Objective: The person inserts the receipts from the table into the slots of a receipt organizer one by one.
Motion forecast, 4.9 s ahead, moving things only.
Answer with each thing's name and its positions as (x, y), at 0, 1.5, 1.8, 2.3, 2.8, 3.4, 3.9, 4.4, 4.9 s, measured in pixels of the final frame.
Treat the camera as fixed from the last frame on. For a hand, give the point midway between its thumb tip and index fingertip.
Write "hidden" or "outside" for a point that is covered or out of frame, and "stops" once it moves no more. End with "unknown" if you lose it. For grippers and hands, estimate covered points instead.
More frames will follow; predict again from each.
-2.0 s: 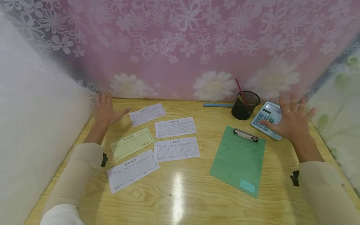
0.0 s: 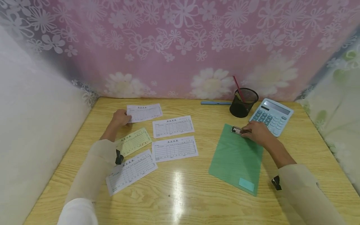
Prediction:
white paper receipt: (144, 112) (188, 109) (209, 120) (226, 142) (240, 146) (242, 144) (242, 143) stops
left hand: (134, 117) (173, 109) (192, 119) (210, 135) (225, 143) (227, 143) (227, 141) (227, 139) (228, 138)

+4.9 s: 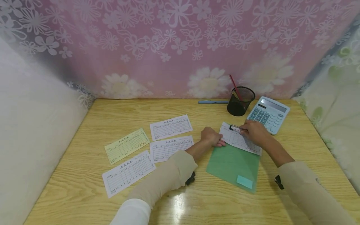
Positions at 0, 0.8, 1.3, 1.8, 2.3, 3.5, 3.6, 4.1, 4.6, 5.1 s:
white paper receipt: (171, 127) (171, 127) (171, 127) (171, 127) (172, 126) (173, 126) (173, 126) (171, 117) (195, 123) (223, 141)
left hand: (225, 137) (212, 131) (171, 120) (158, 125) (161, 129) (163, 123) (162, 122) (161, 119) (181, 119) (210, 132)

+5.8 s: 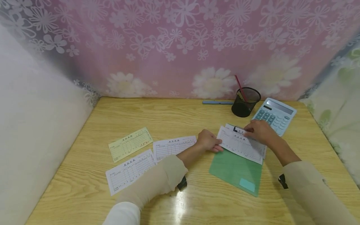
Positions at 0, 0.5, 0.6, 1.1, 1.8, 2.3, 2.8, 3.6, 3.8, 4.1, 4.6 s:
white paper receipt: (241, 144) (245, 146) (245, 146) (244, 144) (245, 141) (245, 141) (249, 143) stops
left hand: (225, 143) (228, 144) (228, 143) (228, 143) (228, 141) (229, 139) (219, 132) (143, 130) (132, 133) (122, 141) (120, 149)

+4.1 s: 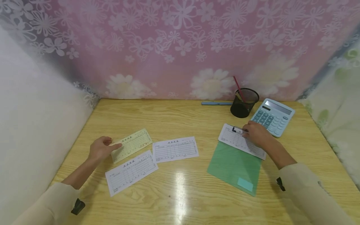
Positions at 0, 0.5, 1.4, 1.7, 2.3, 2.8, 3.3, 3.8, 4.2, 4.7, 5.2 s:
yellow paper receipt: (130, 146) (129, 145) (123, 138) (122, 137) (126, 126) (158, 119) (204, 129) (230, 142) (238, 146) (240, 145) (241, 141)
left hand: (121, 142) (119, 150) (118, 145) (119, 145) (116, 133) (146, 120) (191, 127) (215, 139) (223, 141) (225, 141) (227, 140)

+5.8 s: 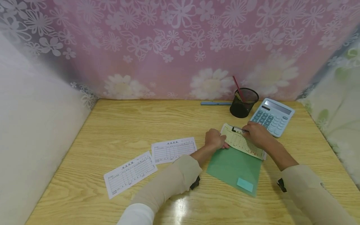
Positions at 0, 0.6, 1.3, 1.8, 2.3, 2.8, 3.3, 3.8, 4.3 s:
white paper receipt: (174, 150) (174, 150) (174, 150) (173, 151) (175, 149) (175, 148) (176, 144) (178, 143) (196, 142)
left hand: (229, 139) (226, 140) (171, 138) (159, 146) (162, 147) (162, 148) (166, 140) (166, 140) (182, 138)

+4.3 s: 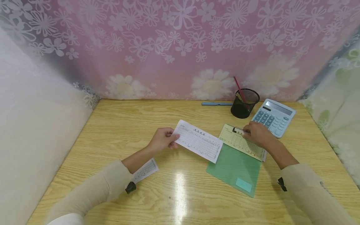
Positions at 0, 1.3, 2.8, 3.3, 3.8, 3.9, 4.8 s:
white paper receipt: (197, 141) (241, 150) (243, 143) stops
left hand: (183, 137) (227, 146) (227, 138) (227, 137) (215, 137) (207, 136) (138, 152)

